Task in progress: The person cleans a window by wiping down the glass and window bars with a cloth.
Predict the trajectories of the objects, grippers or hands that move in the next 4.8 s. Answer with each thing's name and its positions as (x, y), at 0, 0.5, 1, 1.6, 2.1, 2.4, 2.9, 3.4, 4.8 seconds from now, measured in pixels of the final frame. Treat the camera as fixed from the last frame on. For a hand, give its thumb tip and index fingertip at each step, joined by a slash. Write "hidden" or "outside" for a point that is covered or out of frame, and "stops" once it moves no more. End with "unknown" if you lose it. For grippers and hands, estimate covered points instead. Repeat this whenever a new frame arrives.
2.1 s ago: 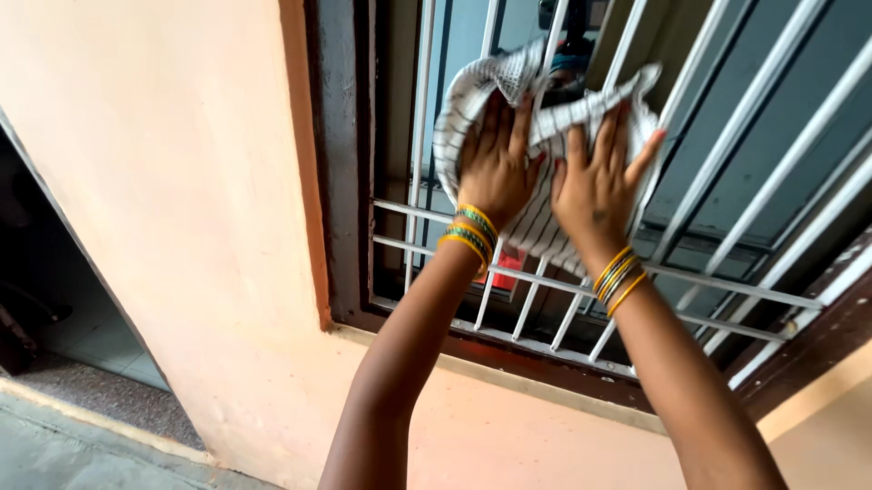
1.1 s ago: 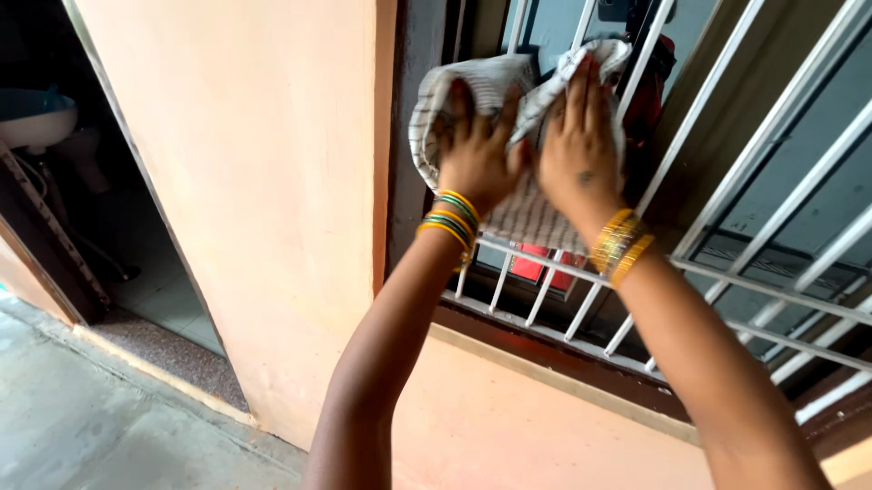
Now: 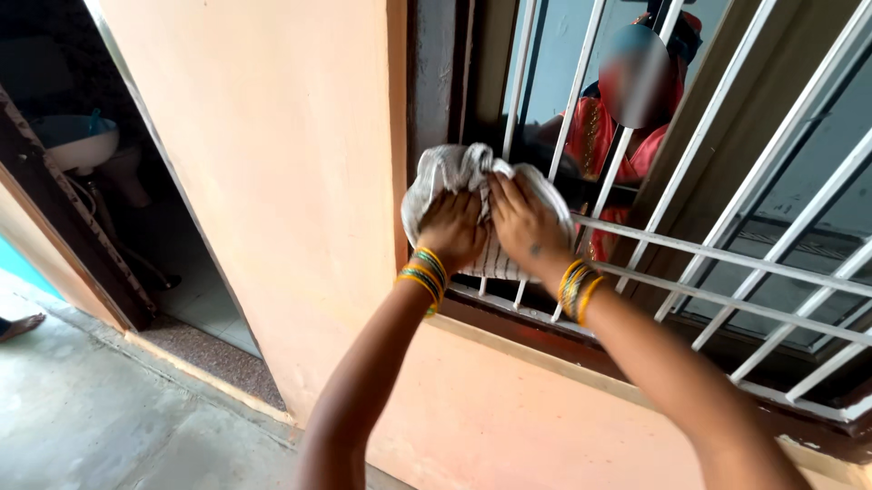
white striped cloth: (484, 197) (480, 221) (532, 256) (531, 211) (535, 214) (574, 234) (651, 235) (706, 245) outside
left hand: (484, 219)/(478, 195) (486, 253)/(477, 226) (533, 289)/(520, 286) (516, 216)/(513, 189) (523, 218)/(533, 204) (555, 226)/(549, 220) (645, 257)/(651, 248) (688, 271)/(706, 253) (854, 359)/outside
right hand: (498, 209)/(498, 192) (499, 251)/(493, 226) (552, 279)/(547, 258) (551, 210)/(548, 191) (567, 222)/(564, 212) (622, 231)/(616, 214) (691, 259)/(688, 240) (745, 279)/(740, 265) outside

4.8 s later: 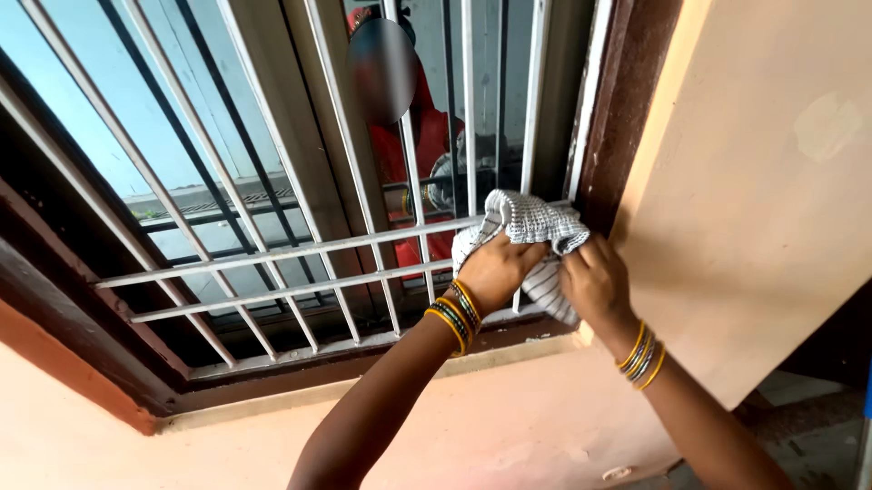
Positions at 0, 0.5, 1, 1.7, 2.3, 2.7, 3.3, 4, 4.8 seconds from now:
white striped cloth: (534, 234) (522, 254) (441, 273) (368, 275) (259, 304) (254, 302) (213, 293) (210, 344) (235, 381)
left hand: (520, 264)/(542, 249) (503, 282)/(528, 264) (426, 302)/(429, 294) (351, 305)/(359, 285) (257, 325)/(243, 297) (262, 319)/(196, 296) (234, 321)/(218, 306) (239, 373)/(214, 358) (254, 411)/(253, 396)
right hand: (563, 258)/(562, 249) (548, 270)/(552, 256) (473, 282)/(475, 267) (396, 289)/(394, 257) (283, 321)/(278, 296) (290, 311)/(280, 284) (208, 319)/(194, 301) (216, 373)/(211, 342) (252, 409)/(245, 383)

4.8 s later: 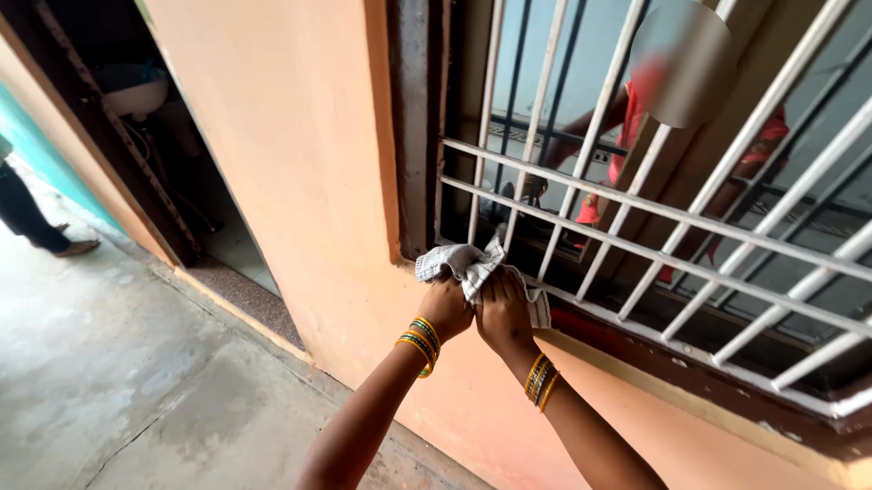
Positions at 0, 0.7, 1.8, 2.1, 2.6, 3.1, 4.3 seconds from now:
white striped cloth: (474, 268) (555, 272) (595, 274) (588, 282) (617, 303) (647, 305) (693, 328)
left hand: (472, 299)/(474, 288) (543, 298)/(539, 265) (616, 293)/(624, 264) (596, 306)/(609, 279) (614, 328)/(622, 295) (642, 326)/(655, 293) (664, 354)/(693, 326)
right hand: (479, 297)/(484, 274) (559, 301)/(563, 278) (607, 297)/(617, 278) (602, 312)/(607, 293) (638, 327)/(640, 317) (662, 325)/(676, 300) (701, 334)/(723, 311)

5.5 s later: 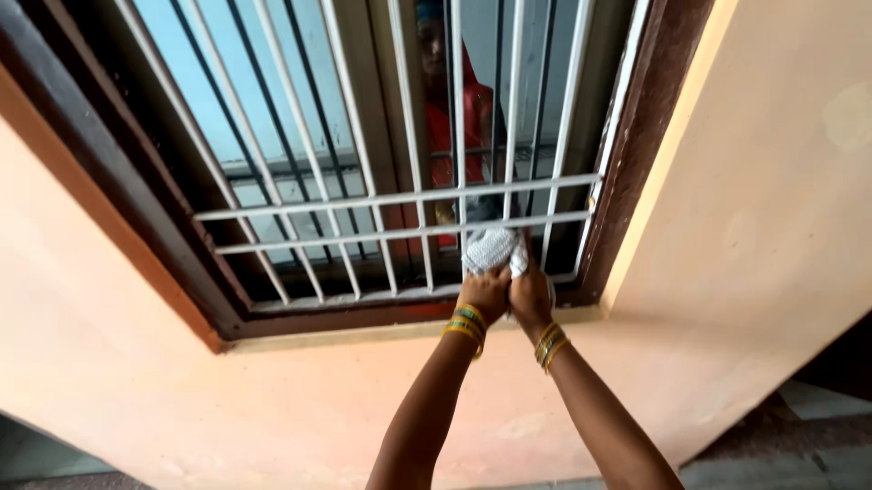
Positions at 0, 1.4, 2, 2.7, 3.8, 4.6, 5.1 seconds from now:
white striped cloth: (496, 255) (527, 254) (539, 255) (572, 150) (621, 34) (627, 38) (599, 153)
left hand: (506, 287)/(509, 259) (538, 285)/(544, 274) (528, 265)/(531, 247) (561, 129)/(565, 76) (565, 28)/(548, 33) (561, 94)/(544, 57) (568, 163)/(558, 130)
right hand: (516, 259)/(528, 226) (531, 282)/(544, 258) (565, 265)/(570, 242) (568, 123)/(604, 90) (644, 15)/outside (608, 52)/(654, 11) (588, 186)/(617, 164)

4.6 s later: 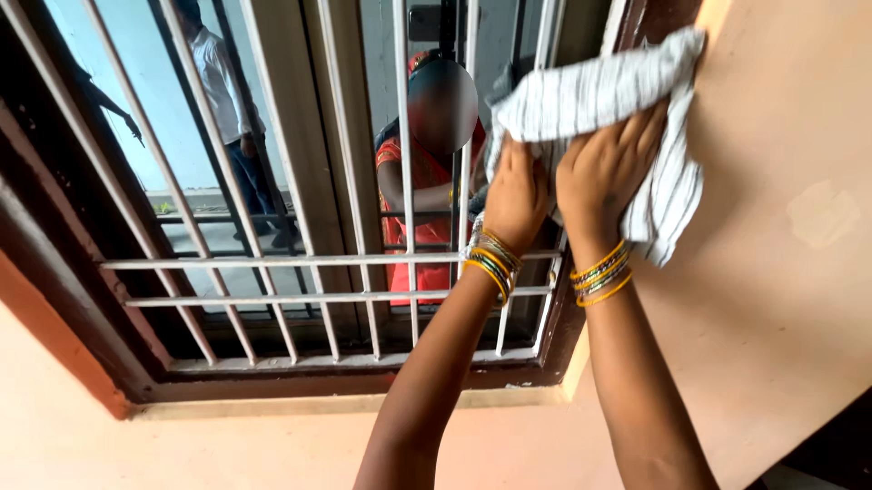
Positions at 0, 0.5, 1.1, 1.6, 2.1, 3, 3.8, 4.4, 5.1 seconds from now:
white striped cloth: (606, 116) (577, 231) (639, 143) (579, 217) (569, 290) (555, 287) (516, 366) (522, 248) (487, 270)
left hand: (536, 167)/(519, 127) (543, 238)/(533, 202) (606, 162)/(602, 125) (555, 230)/(559, 197) (550, 311)/(566, 269) (541, 311)/(550, 287) (516, 390)/(524, 360) (498, 265)/(502, 238) (476, 300)/(478, 267)
right hand: (586, 128)/(635, 90) (564, 266)/(597, 245) (613, 152)/(652, 117) (557, 228)/(590, 201) (535, 310)/(563, 279) (539, 296)/(563, 265) (530, 386)/(539, 369) (537, 259)/(556, 254) (496, 295)/(502, 263)

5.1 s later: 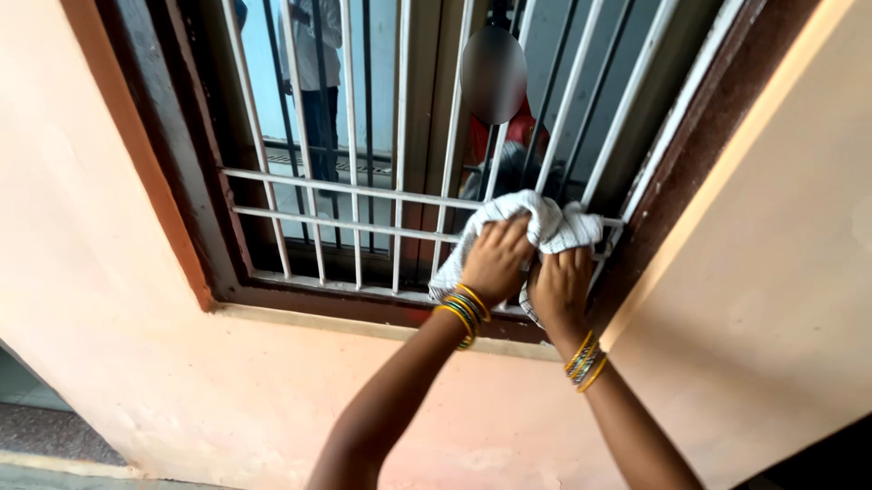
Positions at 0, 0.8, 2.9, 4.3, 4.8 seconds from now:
white striped cloth: (538, 231) (640, 52) (648, 20) (515, 3) (548, 44)
left hand: (524, 256)/(530, 229) outside outside outside unknown
right hand: (543, 254)/(553, 227) outside outside (529, 7)/outside unknown

